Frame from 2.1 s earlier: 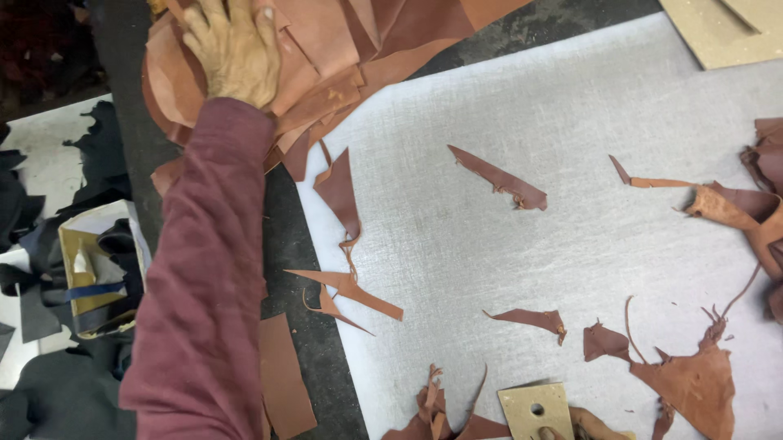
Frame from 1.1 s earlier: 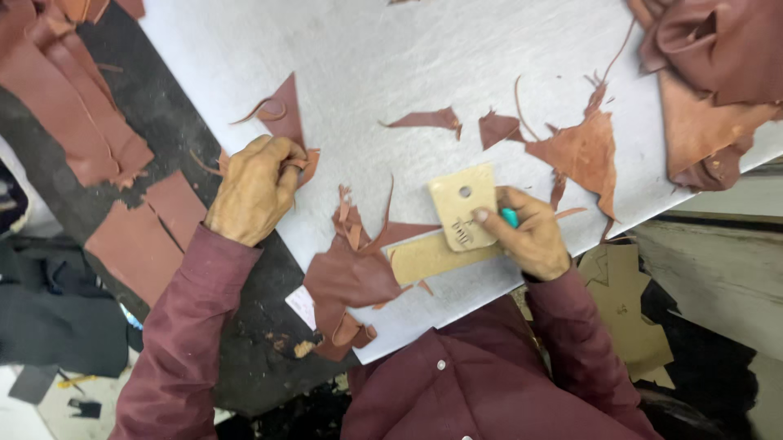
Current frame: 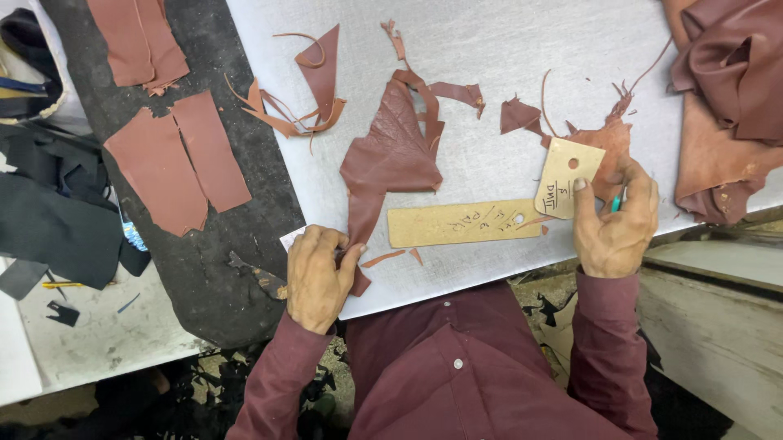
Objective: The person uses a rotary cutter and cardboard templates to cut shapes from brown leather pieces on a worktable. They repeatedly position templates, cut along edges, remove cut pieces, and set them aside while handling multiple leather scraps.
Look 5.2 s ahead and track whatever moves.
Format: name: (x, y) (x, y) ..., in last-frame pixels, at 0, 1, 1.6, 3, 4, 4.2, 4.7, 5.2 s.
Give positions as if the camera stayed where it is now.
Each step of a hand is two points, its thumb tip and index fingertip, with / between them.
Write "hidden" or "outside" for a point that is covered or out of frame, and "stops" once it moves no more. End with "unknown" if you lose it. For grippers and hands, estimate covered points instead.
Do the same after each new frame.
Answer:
small cardboard template: (568, 178) (535, 196) stops
wide long cardboard template: (465, 222) (666, 215) (626, 174) (609, 112) (594, 197) (631, 181) (620, 180) (623, 177)
teal cutter knife: (617, 202) (724, 243) (690, 190) (676, 131) (661, 211) (690, 204) (678, 204) (674, 203)
dark brown leather scrap: (389, 153) (404, 98) (428, 139) (411, 153) (397, 131) (403, 63) outside (422, 156)
tan triangular leather scrap: (608, 147) (608, 147) (608, 147) (418, 102) (388, 104) (422, 89) (438, 81) (487, 273)
left hand: (361, 248)/(342, 239) (421, 119)/(446, 91) (491, 122)/(499, 97) (403, 123)/(388, 98) (373, 22)/(363, 16) outside outside (517, 243)/(502, 195)
right hand: (582, 184)/(610, 163) (699, 218)/(700, 217) (670, 171)/(670, 165) (632, 123)/(642, 105) (638, 197)/(641, 178) (659, 189)/(665, 174) (652, 187)/(659, 173) (644, 187)/(654, 170)

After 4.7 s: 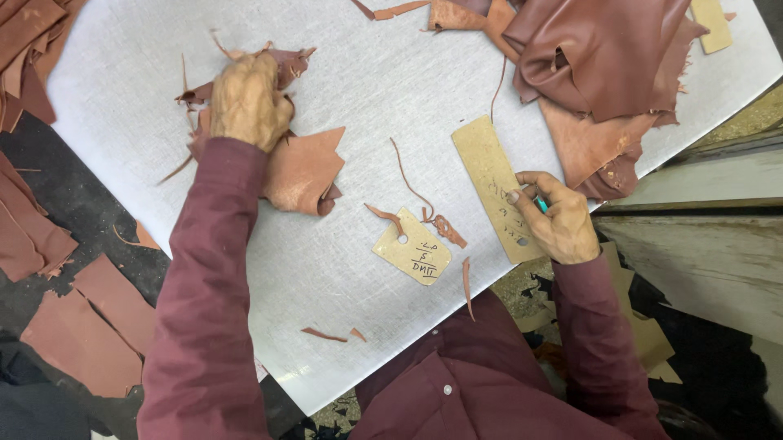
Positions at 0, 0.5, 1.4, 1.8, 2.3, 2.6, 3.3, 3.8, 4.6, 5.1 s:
small cardboard template: (412, 247) (412, 247) (196, 319) (365, 347) (224, 395) (421, 366) (284, 402) (401, 297) (511, 173) (511, 173)
wide long cardboard template: (497, 189) (494, 192) (383, 258) (323, 42) (367, 397) (317, 96) (384, 204) (398, 297) (492, 169) (492, 169)
teal cutter knife: (540, 203) (535, 205) (445, 244) (359, 21) (408, 309) (371, 77) (431, 172) (461, 307) (683, 36) (514, 259)
large brown leather hide: (599, 67) (599, 67) (599, 67) (599, 67) (599, 67) (599, 67) (599, 67) (599, 67) (595, 10) (395, 203)
dark brown leather scrap: (263, 79) (312, 247) (301, 305) (301, 305) hidden hidden hidden hidden hidden hidden
tan triangular leather scrap: (303, 171) (407, 334) (344, 322) (344, 322) hidden hidden hidden hidden hidden hidden
left hand: (273, 100)/(270, 89) (413, 303)/(383, 264) (198, 338)/(195, 331) (349, 386)/(355, 381) (234, 435)/(243, 416) (390, 392)/(395, 385) outside/(282, 419) (383, 339)/(395, 333) (436, 309)/(398, 262) (338, 248)/(261, 183)
right hand: (512, 197)/(514, 181) (504, 201)/(509, 180) (414, 254)/(397, 228) (327, 47)/(328, 22) (367, 331)/(369, 337) (345, 98)/(343, 78) (407, 206)/(400, 192) (432, 307)/(424, 290) (638, 20)/(643, 18) (433, 385)/(410, 384)

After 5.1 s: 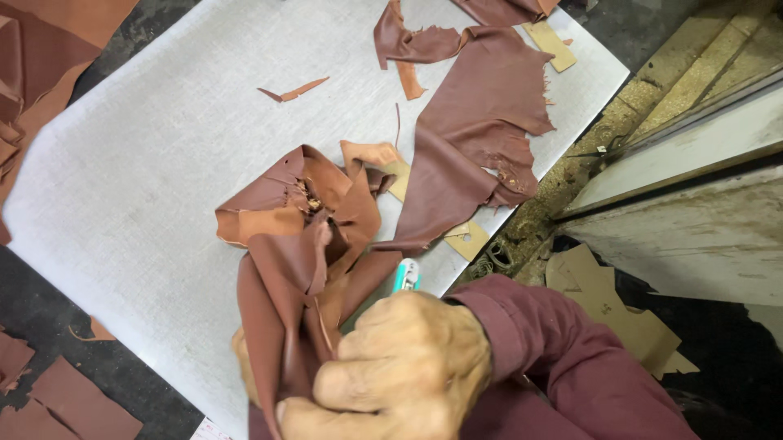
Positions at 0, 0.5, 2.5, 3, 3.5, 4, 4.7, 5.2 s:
small cardboard template: (455, 209) (455, 209) (455, 209) (455, 209) (455, 209) (455, 209) (442, 197) (431, 186)
wide long cardboard template: (447, 220) (447, 220) (447, 220) (447, 220) (447, 220) (447, 220) (447, 220) (392, 172)
teal cutter knife: (406, 276) (335, 302) (454, 159) (394, 213) (386, 218) (371, 227) (423, 201) (456, 161)
large brown leather hide: (330, 244) (212, 241) (67, 313) (188, 311) (183, 276) (175, 306) (177, 307) (165, 265)
left hand: (281, 290)/(207, 238) (374, 216)/(365, 161) outside (182, 389)/(159, 378) (260, 363)/(245, 355) (250, 389)/(221, 399) (374, 322)/(316, 284) (287, 293)/(220, 269)
right hand: (342, 401)/(306, 395) (333, 300)/(318, 266) (430, 150)/(419, 137) (376, 229)/(392, 205) (369, 227)/(381, 214) (356, 235)/(367, 226) (401, 209)/(409, 187) (416, 225)/(410, 195)

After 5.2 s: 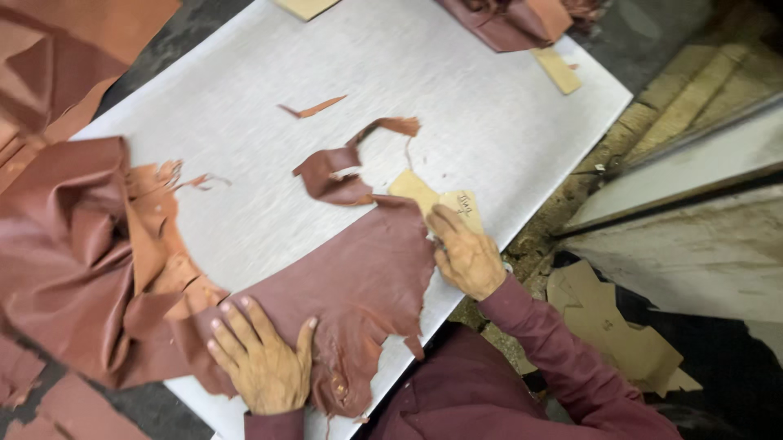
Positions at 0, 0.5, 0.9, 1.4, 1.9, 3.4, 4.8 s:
small cardboard template: (462, 208) (485, 180) (561, 126) (561, 126) (561, 126) (561, 126) hidden
wide long cardboard template: (422, 196) (437, 178) (530, 128) stops
teal cutter knife: (477, 179) (505, 140) (528, 109) (509, 181) (547, 277) (499, 281) (590, 363)
large brown leather hide: (196, 299) (186, 304) (247, 313) (227, 335) (227, 335) (260, 234) (259, 291)
brown leather hide with pointed end: (514, 22) (514, 22) (514, 22) (498, 66) (471, 150) (473, 151) (391, 163)
left hand: (316, 319)/(249, 300) (341, 331)/(276, 296) (384, 342)/(316, 307) (382, 341)/(329, 303) (445, 312)/(439, 304) (309, 281)/(267, 246) (314, 295)/(306, 271)
right hand: (441, 244)/(433, 215) (455, 222)/(449, 193) (519, 100)/(524, 75) (484, 169)/(489, 187) (492, 324)/(455, 305) (506, 278)/(487, 262) (578, 346)/(583, 346)

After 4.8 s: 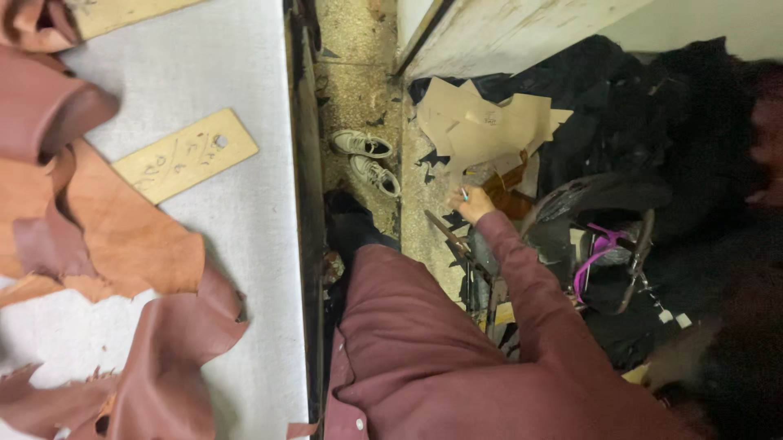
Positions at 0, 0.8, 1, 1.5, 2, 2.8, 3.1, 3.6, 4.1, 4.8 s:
wide long cardboard template: (181, 159) (181, 159) (196, 176) (250, 134) (177, 175) (177, 175) (177, 175) (177, 175) (223, 135) (225, 151)
narrow long cardboard template: (128, 12) (128, 12) (128, 12) (128, 12) (161, 27) (199, 113) stops
teal cutter knife: (465, 194) (314, 210) (272, 157) (360, 114) (257, 8) (284, 43) (261, 206) (255, 214) (316, 121) (341, 132)
large brown leather hide: (49, 409) (49, 409) (49, 409) outside outside stops
brown leather hide with pointed end: (98, 232) (167, 216) (155, 223) (142, 200) (154, 218) (194, 240) (175, 264) (199, 211) (165, 226) (111, 312)
left hand: (148, 415)/(130, 397) (291, 406)/(258, 423) (247, 386)/(208, 405) (178, 344)/(74, 370) (301, 322)/(227, 328) (307, 381)/(263, 401) (240, 366)/(211, 398) (297, 301)/(223, 321) (319, 333)/(254, 354) (272, 424)/(255, 437)
right hand: (446, 191)/(453, 184) (284, 211)/(274, 191) (252, 172)/(233, 129) (322, 147)/(331, 149) (241, 9)/outside (260, 68)/(252, 52) (235, 221)/(233, 210) (237, 226)/(236, 214) (297, 156)/(311, 119) (304, 146)/(298, 126)

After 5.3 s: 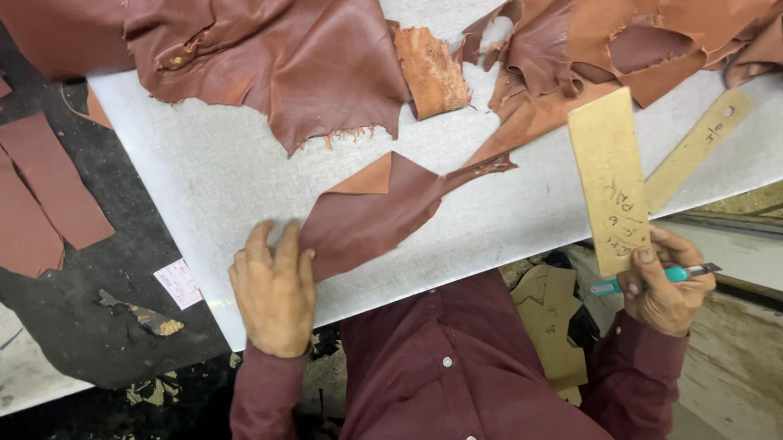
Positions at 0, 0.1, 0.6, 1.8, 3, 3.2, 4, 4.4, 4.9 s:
wide long cardboard template: (609, 181) (589, 180) (524, 126) (337, 199) (353, 189) (360, 188) (295, 206) (238, 188) (233, 189)
teal cutter knife: (670, 275) (666, 265) (651, 185) (418, 160) (367, 248) (376, 243) (442, 224) (309, 281) (342, 286)
brown leather hide with pointed end: (538, 104) (540, 95) (571, 66) (547, 64) stops
left hand: (316, 247)/(298, 220) (367, 245)/(339, 211) (448, 274)/(387, 199) (340, 259)/(314, 241) (321, 263)/(347, 188) (329, 254)/(351, 192) (285, 262)/(242, 221) (272, 260)/(250, 238) (300, 242)/(289, 218)
right hand: (645, 252)/(651, 237) (638, 239)/(642, 226) (605, 164)/(605, 151) (395, 153)/(386, 133) (361, 294)/(330, 286) (370, 288)/(349, 277) (437, 227)/(427, 211) (331, 297)/(307, 277) (366, 305)/(335, 281)

